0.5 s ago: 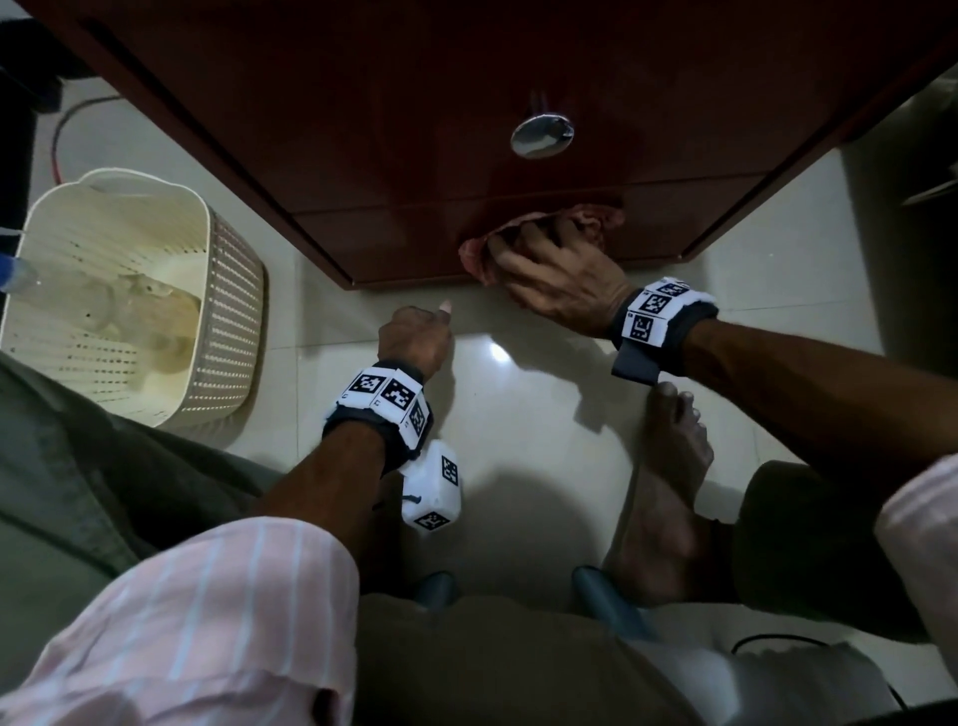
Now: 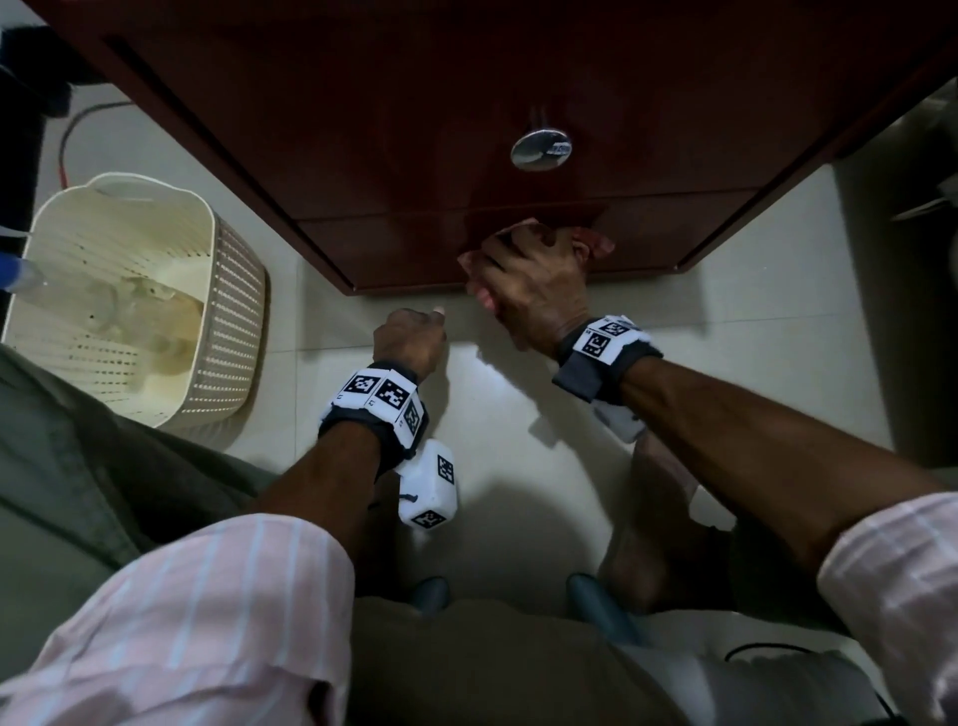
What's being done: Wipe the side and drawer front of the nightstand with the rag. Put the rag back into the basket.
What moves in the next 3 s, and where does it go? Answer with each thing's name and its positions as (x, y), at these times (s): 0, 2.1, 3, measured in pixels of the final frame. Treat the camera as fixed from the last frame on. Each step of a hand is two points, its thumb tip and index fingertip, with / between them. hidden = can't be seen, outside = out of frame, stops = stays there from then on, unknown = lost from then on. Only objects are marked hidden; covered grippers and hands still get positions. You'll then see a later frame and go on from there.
pinkish-red rag: (536, 254) (183, 272) (183, 272)
left hand: (441, 302)/(438, 334) (275, 253)/(287, 261) outside
right hand: (487, 280)/(469, 256) (141, 206)/(168, 210) outside

